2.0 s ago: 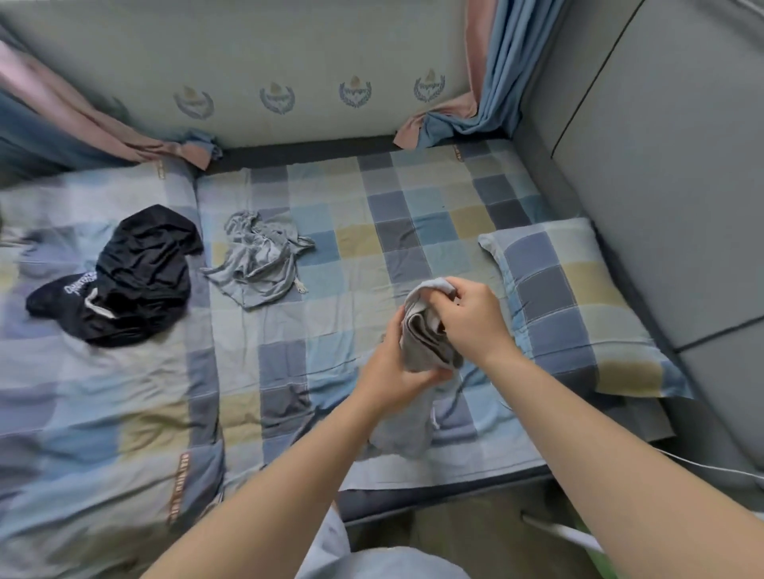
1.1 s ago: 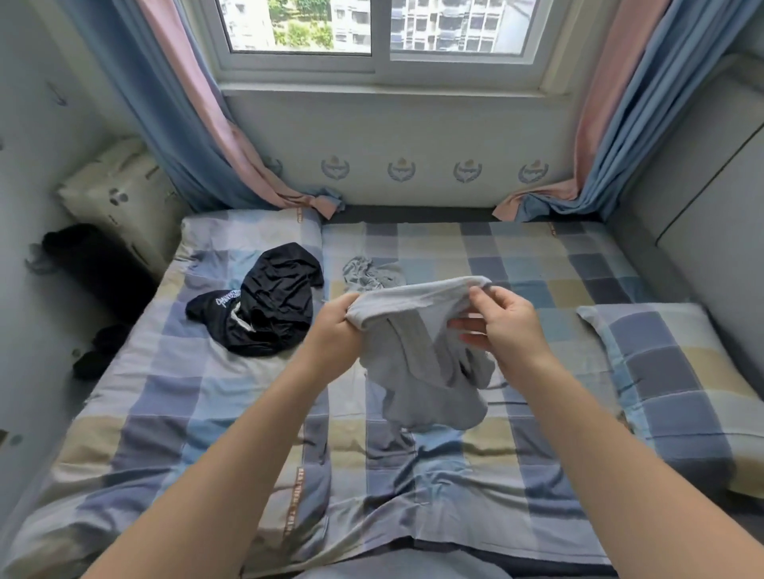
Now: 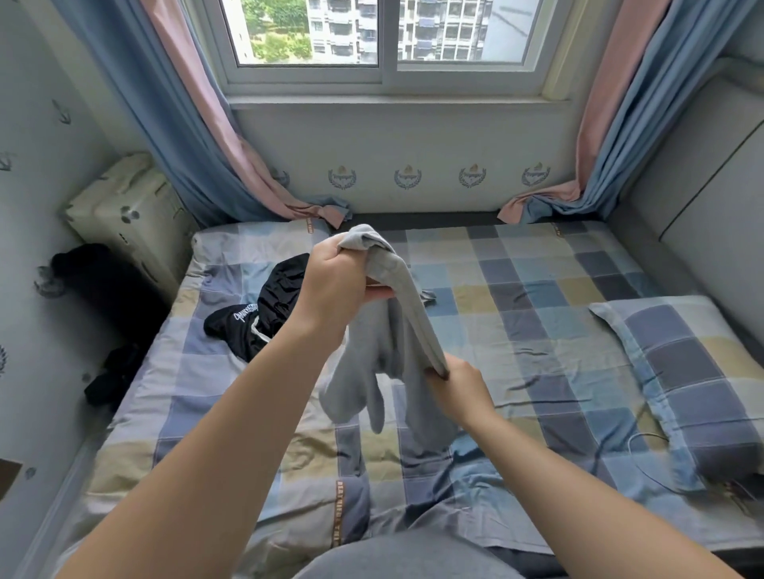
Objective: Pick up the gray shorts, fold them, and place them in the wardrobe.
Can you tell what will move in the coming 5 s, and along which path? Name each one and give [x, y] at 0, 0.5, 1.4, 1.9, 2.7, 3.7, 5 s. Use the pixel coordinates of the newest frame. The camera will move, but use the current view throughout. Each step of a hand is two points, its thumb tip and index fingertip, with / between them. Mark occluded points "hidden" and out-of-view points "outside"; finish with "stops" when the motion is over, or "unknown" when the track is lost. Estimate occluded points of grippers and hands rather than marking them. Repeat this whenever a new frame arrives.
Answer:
light gray sweat shorts: [384, 340] [441, 383] [436, 385] [381, 434] [446, 401] [421, 428] [437, 419]
left hand: [362, 257]/[386, 259] [414, 300]/[416, 295] [447, 326]/[440, 330] [434, 331]/[430, 331] [399, 379]/[401, 376] [325, 384]/[339, 371] [337, 345]/[350, 353]
right hand: [433, 371]/[429, 379] [484, 341]/[477, 348] [521, 347]/[522, 341] [439, 351]/[427, 328] [486, 319]/[489, 323] [547, 399]/[530, 385] [546, 347]/[550, 364]

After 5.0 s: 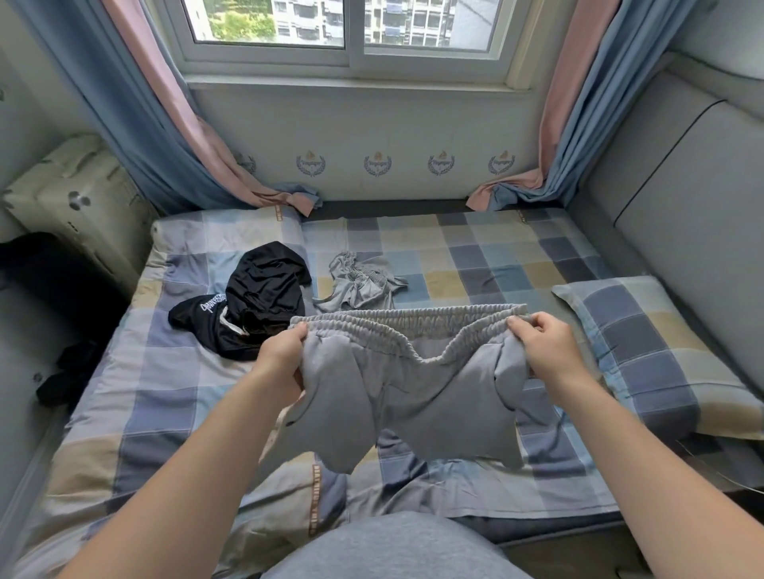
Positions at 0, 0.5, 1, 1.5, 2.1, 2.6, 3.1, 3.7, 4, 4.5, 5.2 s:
light gray sweat shorts: [408, 392] [406, 388] [412, 376] [425, 411] [465, 329] [452, 385] [444, 485] [439, 477] [433, 468] [431, 471] [456, 524]
left hand: [308, 325]/[322, 333] [405, 324]/[413, 318] [406, 351]/[405, 324] [402, 361]/[412, 342] [425, 318]/[429, 299] [423, 425]/[430, 413] outside [410, 480]/[411, 474] [402, 443]/[391, 437] [411, 467]/[383, 470] [423, 502]/[402, 510]
right hand: [509, 318]/[513, 334] [428, 326]/[429, 328] [457, 326]/[465, 293] [463, 374]/[450, 363] [485, 310]/[486, 296] [491, 418]/[485, 408] [490, 574]/[486, 571] [458, 464]/[463, 465] [454, 432]/[459, 431] [448, 463]/[467, 457] [473, 500]/[483, 507]

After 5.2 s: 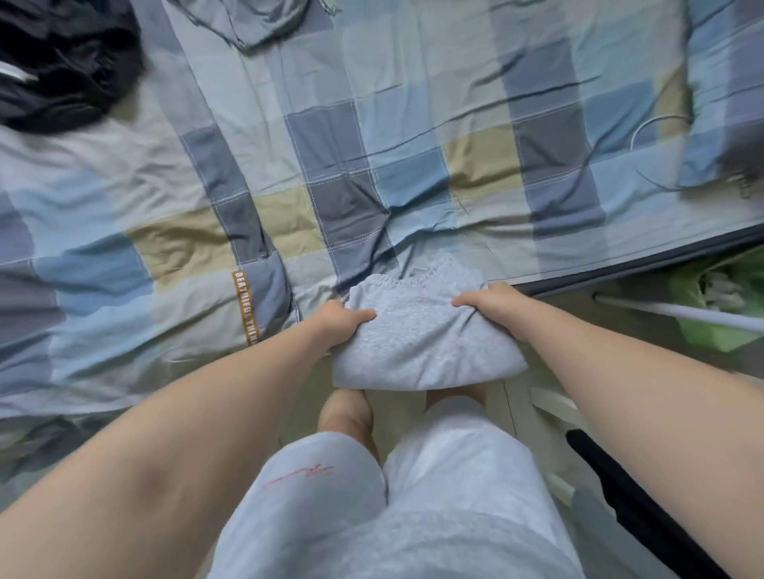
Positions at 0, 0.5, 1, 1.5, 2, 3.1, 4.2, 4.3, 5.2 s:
light gray sweat shorts: [424, 328] [482, 410] outside hidden outside outside outside outside outside
left hand: [377, 310]/[353, 318] [414, 342]/[393, 334] outside unknown
right hand: [448, 301]/[463, 300] [565, 395]/[586, 388] outside unknown

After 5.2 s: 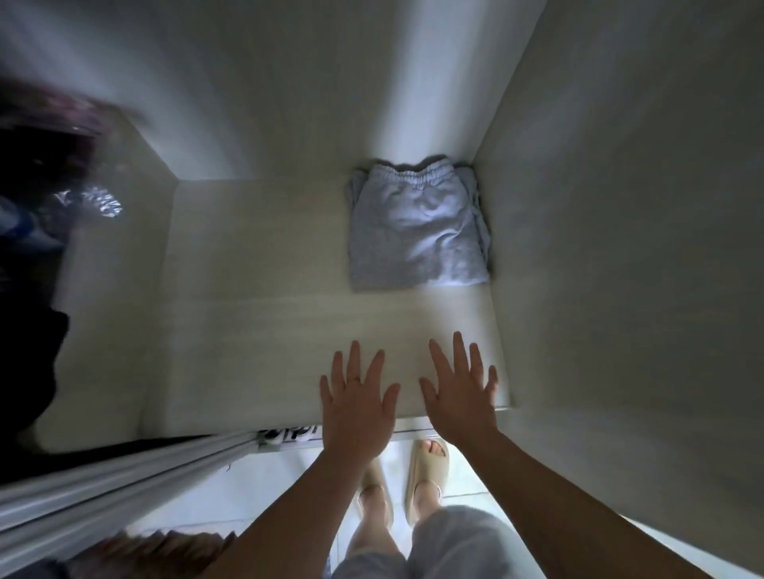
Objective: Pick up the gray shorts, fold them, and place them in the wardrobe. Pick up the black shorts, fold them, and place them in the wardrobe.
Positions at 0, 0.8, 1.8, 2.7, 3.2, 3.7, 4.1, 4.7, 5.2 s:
left hand: [392, 382]/[377, 349] outside unknown
right hand: [424, 376]/[435, 339] outside unknown

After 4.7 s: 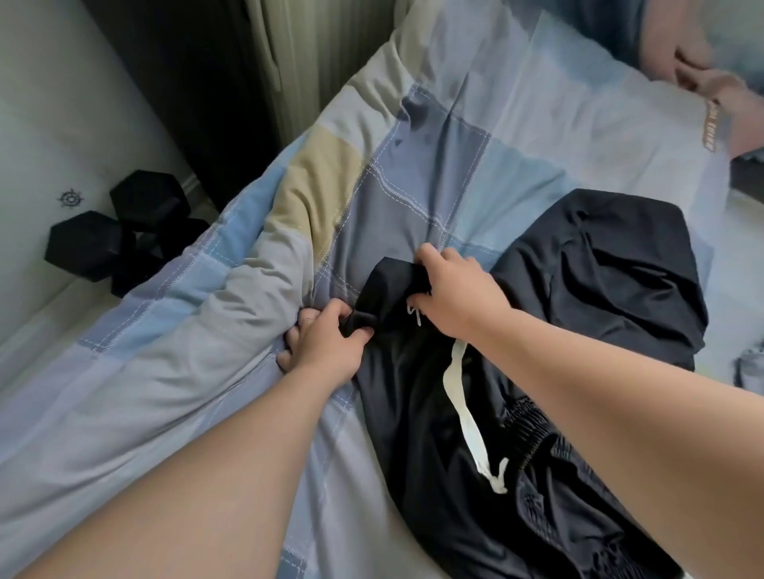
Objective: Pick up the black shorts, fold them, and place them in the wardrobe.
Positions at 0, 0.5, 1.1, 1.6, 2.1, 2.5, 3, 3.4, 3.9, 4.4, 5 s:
black shorts with white drawstring: [525, 394] [551, 407] outside hidden hidden hidden hidden hidden hidden hidden hidden
left hand: [368, 324]/[349, 321] [389, 389]/[377, 395] unknown
right hand: [410, 298]/[421, 270] [507, 400]/[545, 448] unknown

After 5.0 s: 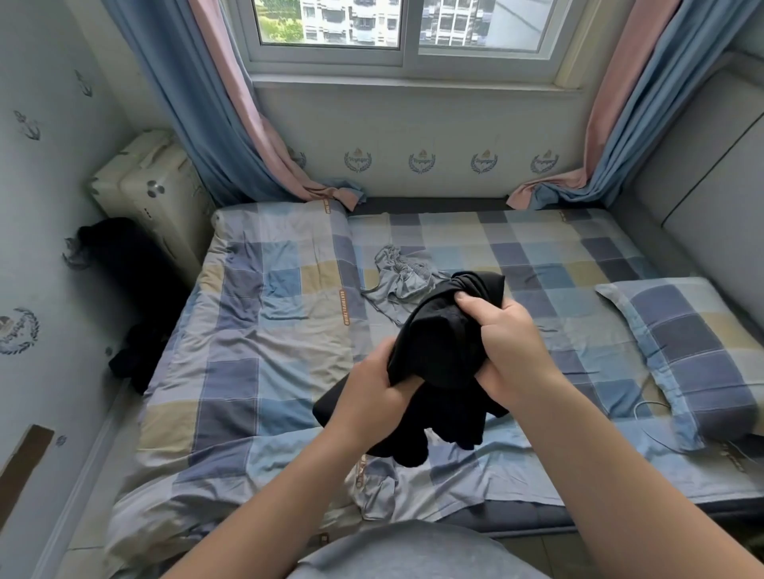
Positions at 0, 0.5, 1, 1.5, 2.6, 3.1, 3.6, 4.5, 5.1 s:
black shorts with white drawstring: [432, 376] [391, 368] [390, 383] [443, 365] [371, 410] [397, 408] [393, 386] [390, 409] [391, 352]
left hand: [429, 371]/[420, 345] [357, 309]/[367, 310] [347, 298]/[367, 311] [399, 358]/[407, 353] [401, 354]/[411, 355] [387, 343]/[386, 343] [295, 358]/[320, 345] [315, 362]/[321, 345] [311, 298]/[314, 315]
right hand: [454, 296]/[447, 293] [409, 422]/[420, 324] [424, 367]/[412, 362] [456, 291]/[439, 289] [417, 339]/[405, 287] [428, 336]/[425, 330] [497, 339]/[476, 328] [487, 353]/[470, 324] [490, 305]/[492, 321]

